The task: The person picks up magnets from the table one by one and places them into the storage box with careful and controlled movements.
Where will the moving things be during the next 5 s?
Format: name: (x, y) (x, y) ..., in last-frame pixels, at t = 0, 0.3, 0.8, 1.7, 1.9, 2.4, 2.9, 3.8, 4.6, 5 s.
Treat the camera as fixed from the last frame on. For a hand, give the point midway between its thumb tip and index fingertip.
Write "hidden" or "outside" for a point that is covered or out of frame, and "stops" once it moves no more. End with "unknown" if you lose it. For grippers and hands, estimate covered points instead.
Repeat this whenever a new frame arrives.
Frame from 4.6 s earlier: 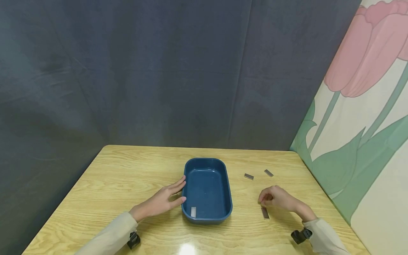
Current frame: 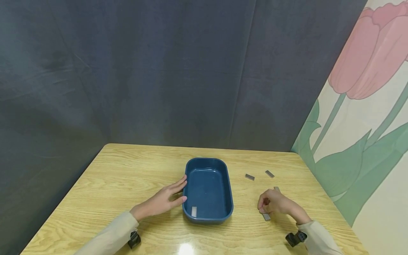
small rectangular silver magnet: (266, 215) (266, 216) (265, 215) (262, 213) (261, 213) (261, 212) (259, 212) (256, 208) (252, 204) (250, 200)
right hand: (264, 211) (264, 211) (264, 209) (261, 207) (261, 207) (260, 206) (259, 205) (257, 200) (253, 196) (251, 193)

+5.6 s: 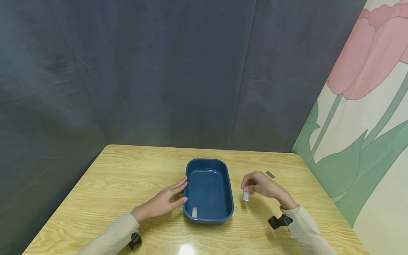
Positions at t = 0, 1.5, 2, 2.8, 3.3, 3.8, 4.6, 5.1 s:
small rectangular silver magnet: (246, 196) (231, 193) (228, 194) (225, 195) (224, 198) (223, 201) (222, 203) (221, 205)
right hand: (249, 189) (234, 187) (231, 189) (228, 191) (227, 193) (226, 195) (225, 198) (224, 201)

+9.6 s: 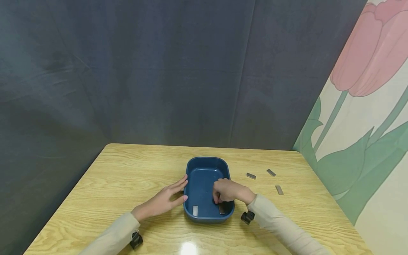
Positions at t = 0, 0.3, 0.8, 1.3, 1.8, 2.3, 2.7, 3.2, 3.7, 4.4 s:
right hand: (222, 202) (222, 202) (222, 201) (221, 200) (221, 200) (221, 200) (222, 197) (224, 192) (224, 191) (225, 189)

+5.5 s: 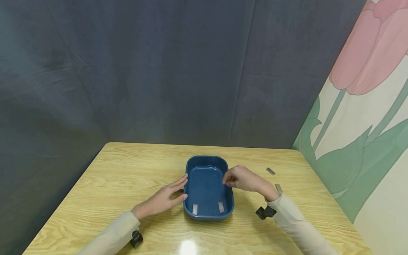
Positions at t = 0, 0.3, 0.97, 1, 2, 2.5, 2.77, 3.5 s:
right hand: (230, 184) (232, 183) (238, 185) (238, 185) (251, 185) (257, 184) (259, 183) (264, 180)

